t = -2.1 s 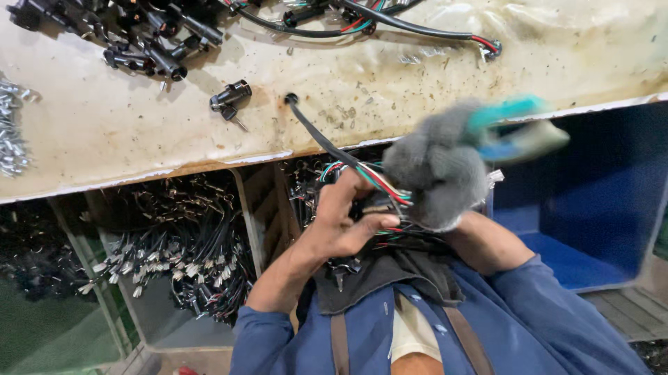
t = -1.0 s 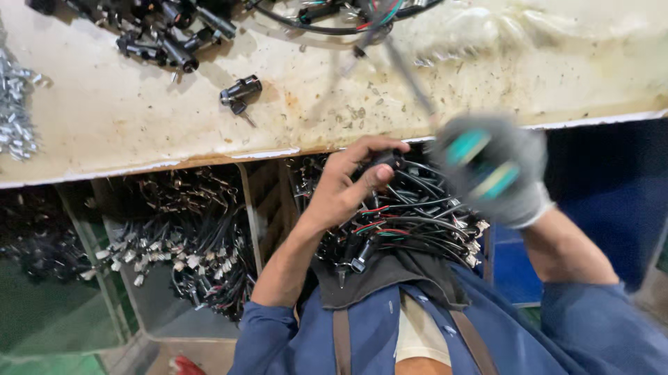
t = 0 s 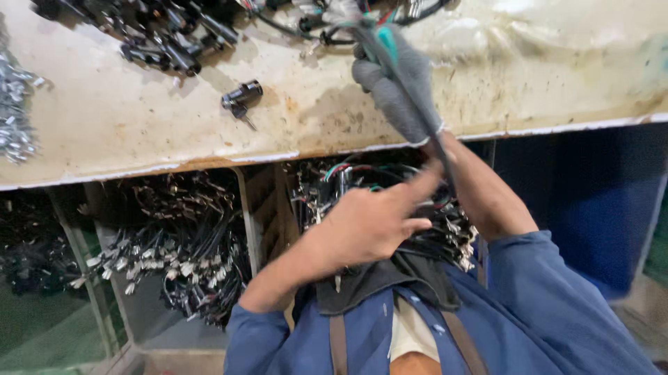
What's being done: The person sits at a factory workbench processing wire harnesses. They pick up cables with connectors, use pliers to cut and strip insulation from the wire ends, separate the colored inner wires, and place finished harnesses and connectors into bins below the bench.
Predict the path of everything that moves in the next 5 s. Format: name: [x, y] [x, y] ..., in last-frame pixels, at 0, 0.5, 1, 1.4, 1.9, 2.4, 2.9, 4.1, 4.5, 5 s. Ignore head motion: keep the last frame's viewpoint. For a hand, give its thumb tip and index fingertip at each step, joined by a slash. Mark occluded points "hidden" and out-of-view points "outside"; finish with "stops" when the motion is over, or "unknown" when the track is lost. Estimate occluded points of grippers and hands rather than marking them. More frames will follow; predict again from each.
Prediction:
teal-handled pliers: [382, 44] [403, 15] outside [510, 78] [439, 120] [447, 141] [456, 110] [403, 174] [402, 178] [539, 158]
black lock barrel: [242, 96] [242, 96] [249, 92] [231, 97] [331, 143] [327, 144] [364, 149] [361, 166] [362, 168] [368, 176]
black wire harness: hidden hidden hidden [365, 114] [383, 120] [389, 123] [394, 116] [313, 129] [307, 134] [320, 139]
left hand: [416, 222]/[431, 163] [319, 165]/[316, 141] [265, 95]/[252, 73] [245, 100]/[224, 84] [339, 145]/[341, 133] [335, 147]/[336, 123] [378, 151]/[370, 131] [368, 167]/[377, 136] [373, 161]/[383, 146] [377, 177]/[384, 164]

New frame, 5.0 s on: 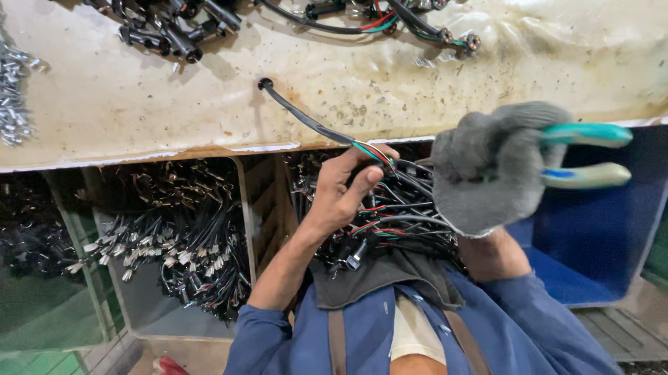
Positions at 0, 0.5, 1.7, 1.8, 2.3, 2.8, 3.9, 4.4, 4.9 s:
teal-handled pliers: [548, 156] [547, 160] [478, 74] [439, 109] [460, 121] [513, 101] [515, 182] [423, 102] [408, 114]
black lock barrel: [371, 170] [380, 186] hidden hidden hidden hidden hidden hidden hidden
black wire harness: [324, 130] [339, 147] hidden hidden hidden hidden hidden hidden hidden
black lock barrel: hidden hidden [204, 69] [217, 80] [269, 122] [364, 164] [369, 201] [338, 210] hidden
black wire harness: hidden hidden [375, 89] [375, 89] [388, 75] [375, 70] [334, 162] [436, 236] hidden
black lock barrel: hidden hidden [235, 60] [244, 72] [239, 76] [239, 76] [239, 76] [239, 76] [263, 86]
black wire harness: hidden hidden [357, 47] [357, 47] [357, 47] [357, 47] [357, 47] [357, 47] [356, 63]
left hand: [380, 171]/[387, 158] [396, 190]/[402, 170] [226, 80]/[217, 51] [231, 97]/[224, 66] [265, 132]/[264, 86] [374, 167]/[386, 145] [384, 211]/[383, 180] [349, 237]/[355, 186] [280, 98]/[272, 74]
right hand: [508, 140]/[471, 163] [481, 157]/[470, 161] [473, 83]/[468, 58] [460, 109]/[447, 82] [476, 102]/[474, 96] [458, 107]/[469, 98] [436, 185]/[433, 175] [418, 101]/[432, 88] [421, 116]/[419, 97]

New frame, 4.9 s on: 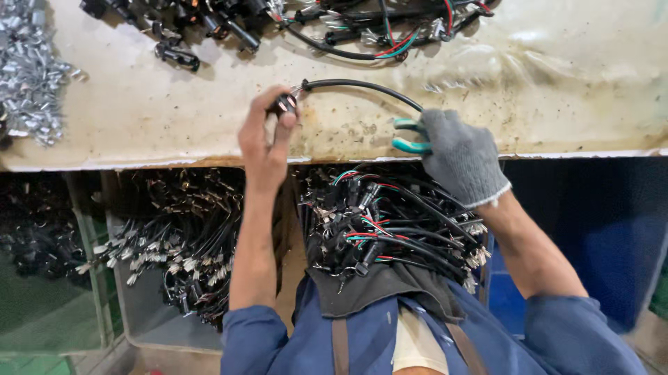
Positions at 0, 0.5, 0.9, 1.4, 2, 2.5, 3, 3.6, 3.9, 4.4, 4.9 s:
teal-handled pliers: [415, 135] [440, 175] [498, 181] [507, 196] [505, 132] [413, 46] [406, 42] [422, 127] [425, 147] [389, 224] [520, 185]
black lock barrel: [282, 104] [374, 189] [372, 209] [378, 188] [374, 195] [354, 219] hidden hidden hidden hidden hidden
black wire harness: [371, 86] [340, 138] [346, 164] [345, 155] [344, 165] [449, 270] hidden hidden hidden hidden hidden
black lock barrel: hidden hidden hidden hidden hidden hidden [239, 36] [309, 134] [364, 164] [371, 173] [373, 184]
black wire harness: [339, 53] [339, 53] [339, 53] [339, 53] [339, 53] [339, 53] [339, 53] [354, 85] [361, 98] [344, 115] [329, 153]
left hand: [297, 115]/[291, 94] [393, 193]/[391, 171] [395, 215]/[392, 188] [396, 195]/[397, 169] [393, 204]/[391, 172] [346, 241]/[379, 208] [242, 52]/[258, 17] [290, 127]/[315, 105] [361, 165]/[376, 150] [376, 176]/[385, 166] [381, 181]/[391, 167]
right hand: [428, 138]/[427, 121] [398, 175]/[407, 168] [426, 187]/[427, 194] [447, 181]/[455, 186] [465, 151]/[468, 140] [436, 36]/[427, 29] [423, 30]/[417, 24] [434, 125]/[428, 109] [440, 145]/[436, 127] [400, 201]/[394, 189] [413, 187]/[426, 177]

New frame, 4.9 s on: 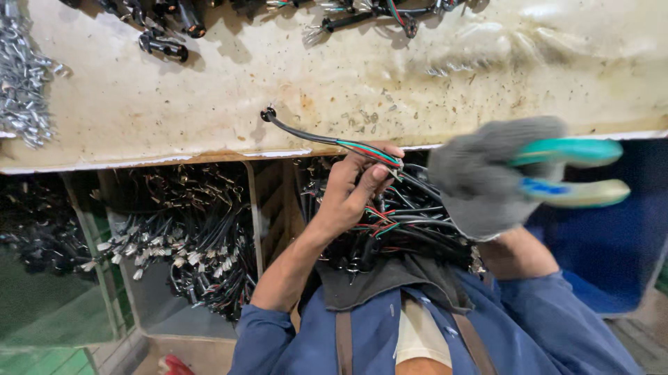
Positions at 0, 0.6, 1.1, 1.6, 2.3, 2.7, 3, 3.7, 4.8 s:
teal-handled pliers: [532, 173] [433, 140] [516, 161] [391, 23] [417, 118] [406, 142] [440, 90] [554, 159] [372, 108]
black lock barrel: [376, 172] [374, 177] [366, 182] [358, 209] hidden hidden hidden hidden hidden
black wire harness: [329, 141] [327, 154] [326, 159] [360, 179] [434, 243] hidden hidden hidden hidden
black lock barrel: hidden hidden hidden hidden hidden outside [300, 96] [379, 181] hidden
black wire harness: hidden hidden hidden hidden [370, 42] [376, 43] [372, 33] [354, 96] hidden
left hand: [384, 169]/[394, 154] [383, 165]/[383, 145] [381, 181]/[388, 165] [361, 217]/[368, 199] [344, 256]/[378, 247] outside [327, 103]/[308, 68] [397, 190]/[395, 161] outside
right hand: [418, 177]/[432, 166] [394, 162]/[399, 148] [462, 174]/[472, 169] [403, 28]/[418, 9] [431, 123]/[423, 105] [409, 150]/[413, 127] [409, 114]/[415, 91] [488, 156]/[481, 180] [393, 84]/[388, 76]

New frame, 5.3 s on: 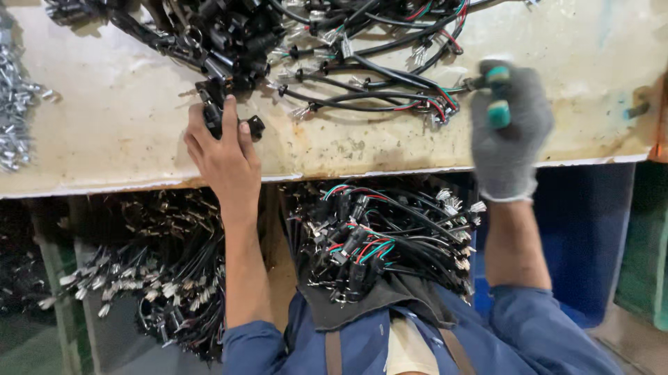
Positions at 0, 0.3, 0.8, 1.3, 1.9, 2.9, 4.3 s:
teal-handled pliers: [495, 94] [417, 108] [415, 132] [420, 184] [480, 152] [406, 160] [495, 186]
black lock barrel: [238, 127] [238, 131] [308, 167] [360, 201] [362, 215] hidden hidden
black wire harness: [365, 98] [365, 98] [344, 114] [331, 144] [349, 158] hidden hidden
black lock barrel: hidden hidden hidden hidden hidden [199, 116] [364, 212]
black wire harness: hidden hidden [354, 144] [354, 144] [354, 144] [341, 134] [341, 157]
left hand: [242, 122]/[230, 98] [259, 137]/[246, 125] [330, 181]/[319, 155] [376, 206]/[371, 178] [379, 225]/[373, 195] [213, 127]/[191, 111] [388, 218]/[387, 185]
right hand: [471, 95]/[469, 80] [422, 121]/[433, 102] [424, 131]/[424, 108] [383, 185]/[385, 180] [437, 185]/[433, 183] [424, 166]/[411, 143] [442, 200]/[450, 194]

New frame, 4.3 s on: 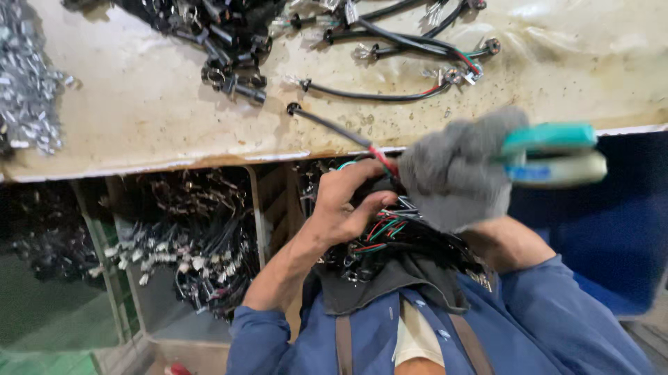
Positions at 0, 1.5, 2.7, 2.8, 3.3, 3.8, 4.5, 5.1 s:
teal-handled pliers: [517, 158] [448, 167] [412, 230] [457, 187] [528, 143] [454, 84] [392, 231] [511, 143]
black lock barrel: [246, 92] [375, 180] [366, 195] [374, 198] [373, 210] hidden hidden hidden
black wire harness: [376, 97] [339, 119] [344, 165] [341, 172] [343, 188] hidden hidden hidden
black lock barrel: hidden [220, 88] [220, 88] [220, 88] [220, 88] [220, 88] [360, 176] [364, 197]
black wire harness: [417, 42] [417, 42] [417, 42] [417, 42] [417, 42] [416, 39] [344, 113] [335, 146]
black wire harness: [430, 52] [430, 52] [430, 52] [430, 52] [430, 52] [427, 49] [298, 163] [305, 175]
left hand: [400, 196]/[398, 160] [397, 173]/[400, 152] [389, 192]/[394, 173] [392, 194]/[393, 169] [400, 212]/[401, 169] [231, 101]/[201, 63] [366, 182]/[377, 160] [381, 207]/[377, 180]
right hand: [453, 175]/[466, 169] [404, 175]/[407, 158] [398, 219]/[389, 195] [409, 202]/[409, 177] [446, 160]/[443, 146] [452, 96]/[479, 81] [397, 205]/[393, 198] [452, 163]/[438, 156]

